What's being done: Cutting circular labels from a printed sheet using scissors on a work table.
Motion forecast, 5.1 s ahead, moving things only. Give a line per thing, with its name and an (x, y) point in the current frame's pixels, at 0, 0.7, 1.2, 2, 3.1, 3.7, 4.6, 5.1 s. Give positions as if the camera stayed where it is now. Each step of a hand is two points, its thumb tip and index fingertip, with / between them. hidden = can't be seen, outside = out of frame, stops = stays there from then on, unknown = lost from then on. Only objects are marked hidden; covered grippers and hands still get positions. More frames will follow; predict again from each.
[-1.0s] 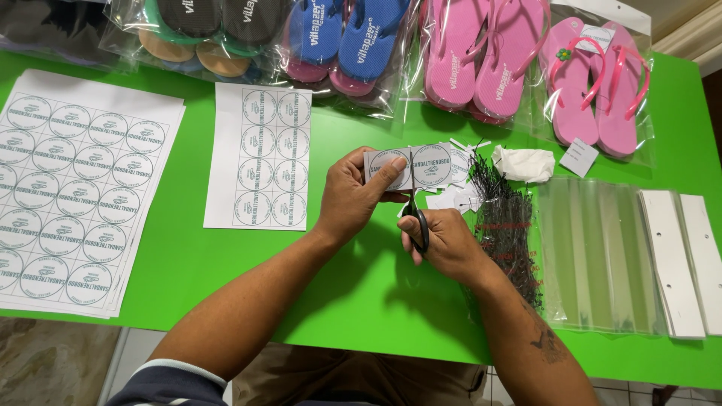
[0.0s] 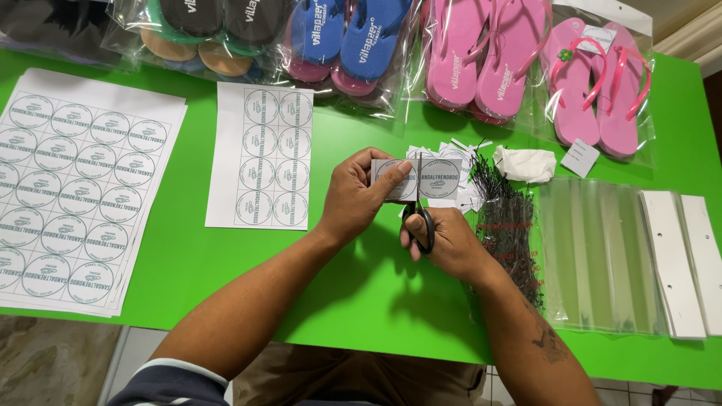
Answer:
black-handled scissors: (420, 214) (418, 212) (417, 211) (414, 211) (439, 190) (532, 185) (540, 181) (511, 173)
square paper label with round logo: (394, 179) (393, 178) (393, 177) (392, 177) (396, 150) (420, 171) (446, 178) (423, 158)
square paper label with round logo: (440, 178) (438, 177) (437, 176) (438, 174) (448, 164) stops
left hand: (403, 165)/(398, 168) (404, 164)/(399, 167) (402, 164)/(398, 166) (403, 163)/(397, 164) (382, 152)/(366, 148) (403, 168)/(394, 158) (442, 201)/(433, 174) (437, 179)/(414, 147)
right hand: (407, 210)/(404, 246) (405, 211)/(407, 247) (403, 210)/(408, 247) (399, 211)/(404, 247) (413, 196)/(418, 224) (500, 160)/(492, 160) (499, 155)/(524, 161) (473, 163)/(496, 163)

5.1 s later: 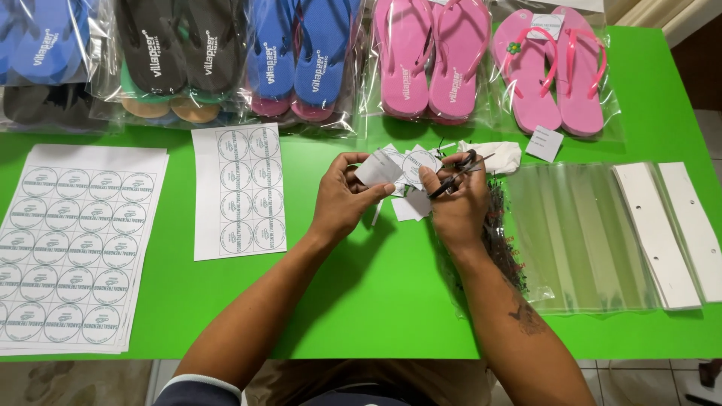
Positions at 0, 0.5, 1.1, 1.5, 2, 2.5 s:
black-handled scissors: (460, 173) (465, 177) (459, 181) (451, 188) (456, 186) (467, 186)
square paper label with round logo: (378, 170) (375, 173) (372, 189) (387, 186) (389, 188) (394, 175)
left hand: (393, 188)/(370, 161) (387, 191)/(371, 170) (383, 187)/(377, 183) (355, 177)/(359, 155) (387, 185)/(382, 170) (395, 191)/(390, 187)
right hand: (423, 169)/(446, 165) (421, 158)/(459, 149) (414, 172)/(425, 169) (402, 187)/(431, 178) (397, 185)/(433, 171) (416, 178)/(442, 173)

